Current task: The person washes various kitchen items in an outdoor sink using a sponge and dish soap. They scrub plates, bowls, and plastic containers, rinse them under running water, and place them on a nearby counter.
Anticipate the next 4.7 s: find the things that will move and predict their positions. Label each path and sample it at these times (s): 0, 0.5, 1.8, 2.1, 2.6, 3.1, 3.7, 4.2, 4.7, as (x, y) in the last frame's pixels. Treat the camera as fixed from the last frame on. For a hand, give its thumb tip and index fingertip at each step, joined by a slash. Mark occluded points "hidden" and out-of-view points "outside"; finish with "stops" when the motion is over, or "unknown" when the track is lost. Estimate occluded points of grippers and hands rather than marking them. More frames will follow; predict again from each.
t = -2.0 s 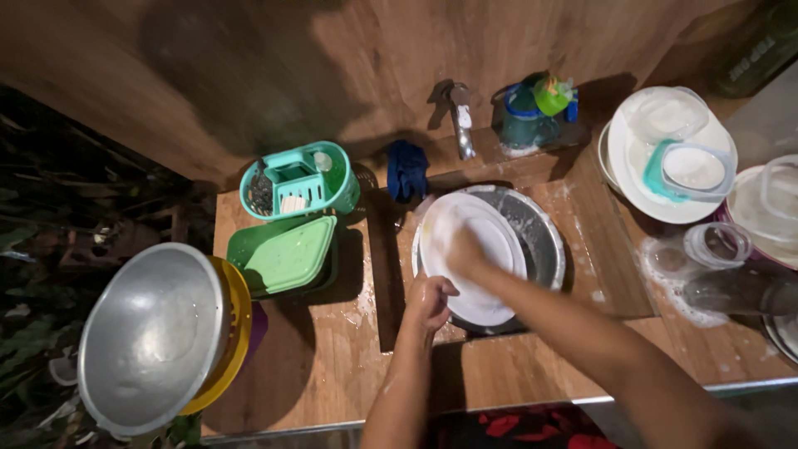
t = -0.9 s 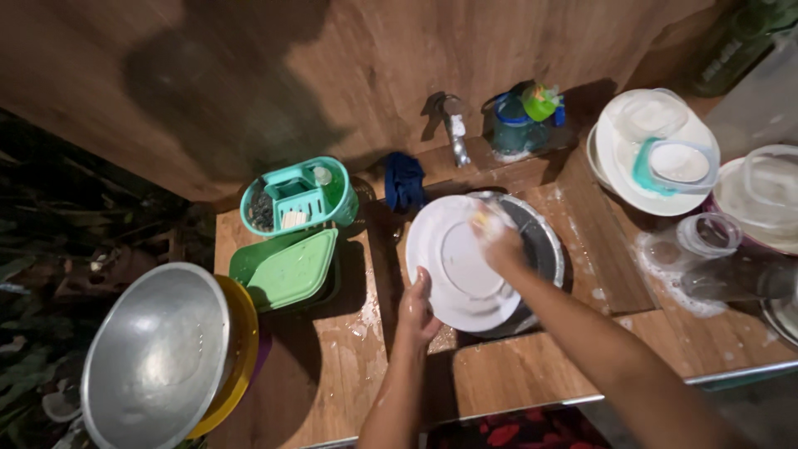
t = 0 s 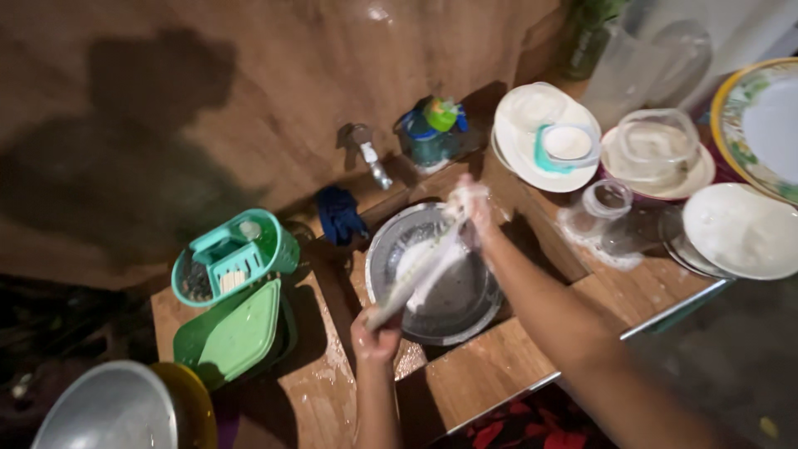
white plate with floral rim: (418, 274) (434, 289) (530, 215) (676, 192) (711, 146) (691, 137) (691, 137) hidden hidden
yellow and green sponge: (463, 201) (414, 254) (673, 193) outside outside (753, 184) (508, 279) (349, 349) (393, 305)
left hand: (388, 315)/(385, 289) (376, 292)/(394, 280) (506, 220)/(514, 206) (668, 186)/(654, 174) (725, 175)/(712, 158) (711, 194)/(701, 178) (461, 279)/(459, 268) (268, 369)/(280, 354) (264, 309)/(265, 303)
right hand: (459, 182)/(455, 192) (400, 275)/(407, 263) (645, 208)/(660, 186) outside outside (738, 189)/(753, 164) (498, 294)/(494, 269) (341, 363)/(342, 342) (383, 313)/(387, 302)

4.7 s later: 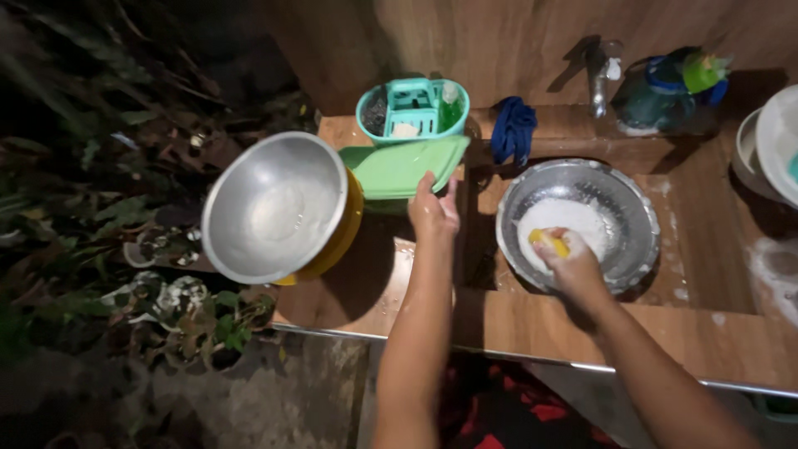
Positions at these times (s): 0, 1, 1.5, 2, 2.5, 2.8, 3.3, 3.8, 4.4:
yellow and green sponge: (550, 243) (547, 225) (546, 222) (530, 233) (592, 167) (555, 173) (540, 193) (540, 222) (621, 185)
green rectangular plastic lid: (409, 167) (497, 255) (557, 255) (558, 239) (561, 240) (561, 227) (586, 223) (555, 220) (544, 229)
left hand: (431, 174)/(429, 170) (478, 285)/(464, 253) (529, 275)/(530, 257) (517, 268)/(520, 253) (528, 271)/(531, 257) (544, 220)/(542, 207) (541, 229)/(537, 213) (508, 220)/(515, 230) (472, 237)/(495, 246)
right hand: (537, 244)/(543, 238) (544, 229)/(541, 222) (532, 225)/(528, 218) (528, 233)/(523, 231) (581, 153)/(577, 161) (556, 167)/(548, 164) (527, 208)/(529, 196) (535, 220)/(533, 211) (624, 177)/(632, 167)

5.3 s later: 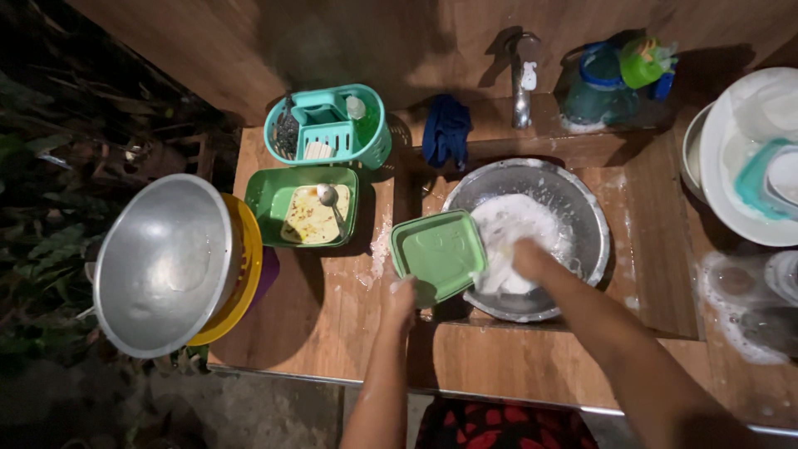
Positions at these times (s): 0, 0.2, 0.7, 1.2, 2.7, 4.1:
yellow and green sponge: (506, 249) (476, 239) (475, 235) (529, 185) (479, 256) (486, 233)
green rectangular plastic lid: (439, 256) (464, 271) (487, 255) (485, 238) (473, 229) (443, 258)
left hand: (416, 281)/(400, 249) (444, 285)/(438, 255) (453, 257)/(460, 266) (473, 271)/(474, 267) (418, 224)/(427, 221) (421, 278)/(417, 254)
right hand: (503, 243)/(503, 243) (472, 235)/(470, 235) (475, 246)/(472, 226) (518, 185)/(528, 178) (472, 262)/(464, 246) (498, 236)/(502, 223)

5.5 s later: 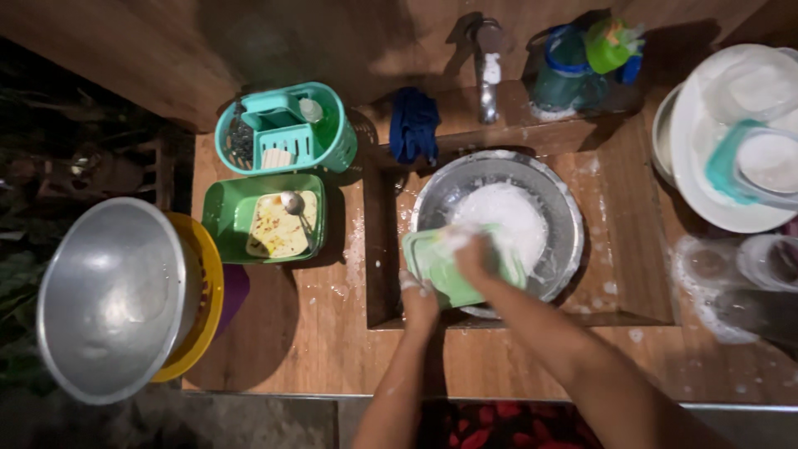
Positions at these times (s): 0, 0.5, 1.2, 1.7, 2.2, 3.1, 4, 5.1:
yellow and green sponge: (459, 238) (492, 231) (507, 253) (456, 230) (414, 231) (460, 266) (531, 199) (491, 206)
green rectangular plastic lid: (463, 264) (456, 258) (458, 255) (470, 251) (469, 244) (467, 251) (463, 250) (429, 255)
left hand: (424, 277)/(413, 266) (424, 274)/(412, 268) (427, 270)/(419, 269) (432, 278)/(425, 265) (433, 276)/(425, 263) (428, 273)/(421, 257) (432, 282)/(438, 263) (419, 257)/(407, 238)
right hand: (462, 248)/(451, 235) (487, 243)/(483, 227) (499, 261)/(499, 262) (456, 237)/(450, 232) (416, 233)/(416, 231) (462, 274)/(462, 274) (522, 216)/(519, 206) (492, 218)/(487, 201)

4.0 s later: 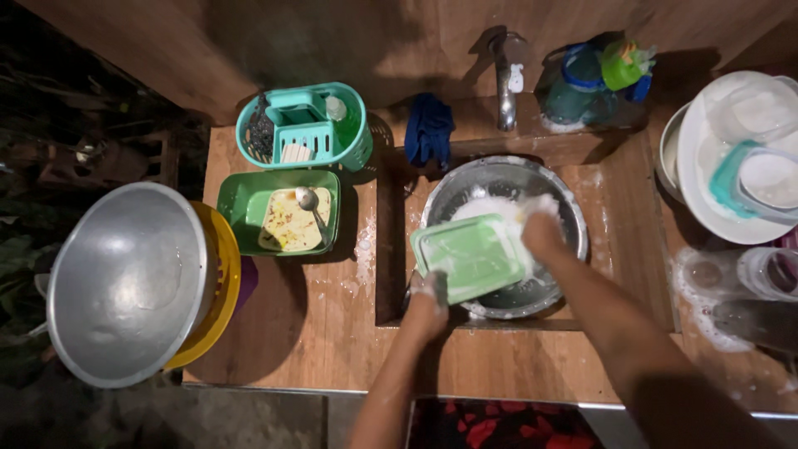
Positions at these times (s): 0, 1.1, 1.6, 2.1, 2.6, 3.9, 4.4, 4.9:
yellow and green sponge: (534, 212) (497, 217) (450, 244) (457, 276) (459, 293) (559, 269) stops
green rectangular plastic lid: (471, 258) (441, 258) (462, 271) (447, 250) (433, 238) (347, 314) (333, 316) (333, 316)
metal spoon: (312, 206) (312, 206) (312, 206) (312, 206) (312, 206) (312, 206) (303, 183) (422, 193)
round metal wash basin: (505, 238) (505, 238) (505, 238) (505, 238) (512, 234) (548, 228) (543, 242) (543, 242)
left hand: (438, 290)/(444, 271) (428, 263)/(416, 244) (425, 265)/(425, 260) (429, 280)/(423, 268) (421, 260)/(410, 245) (321, 345)/(323, 340) (316, 188)/(313, 189) (428, 208)/(442, 223)
right hand: (524, 229)/(521, 218) (496, 229)/(492, 213) (446, 246)/(444, 232) (474, 258)/(467, 240) (476, 246)/(475, 232) (552, 244)/(558, 235) (545, 53)/(520, 72) (467, 182)/(462, 181)

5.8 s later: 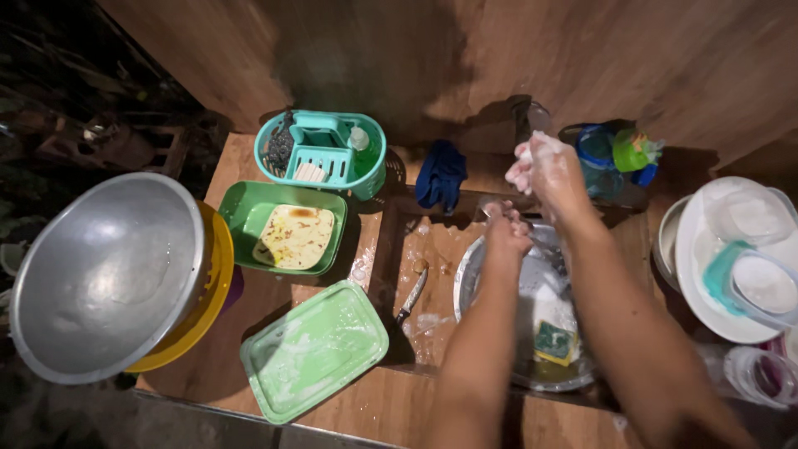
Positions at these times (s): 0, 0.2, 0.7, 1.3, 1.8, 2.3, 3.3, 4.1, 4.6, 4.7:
metal spoon: (494, 211) (492, 212) (469, 202) (466, 210) (496, 267) (496, 267) (496, 267) hidden hidden hidden
small cream plastic lid: (294, 237) (294, 237) (294, 237) (294, 237) (294, 237) (297, 241) (424, 228) (467, 229) (498, 225) (496, 226)
left hand: (491, 202)/(507, 206) (489, 209)/(507, 207) (479, 205)/(492, 197) (465, 206)/(482, 191) (478, 267)/(472, 259) (298, 239)/(255, 240) (409, 249)/(399, 242) (458, 253)/(463, 237) (482, 247)/(489, 233) (480, 248)/(489, 233)
right hand: (536, 130)/(516, 150) (543, 134)/(522, 149) (512, 193)/(491, 197) (501, 192)/(480, 197) (496, 204)/(490, 194) (506, 194)/(486, 193) (511, 181)/(496, 179) (484, 221)/(477, 202) (482, 250)/(472, 214) (481, 230)/(478, 192)

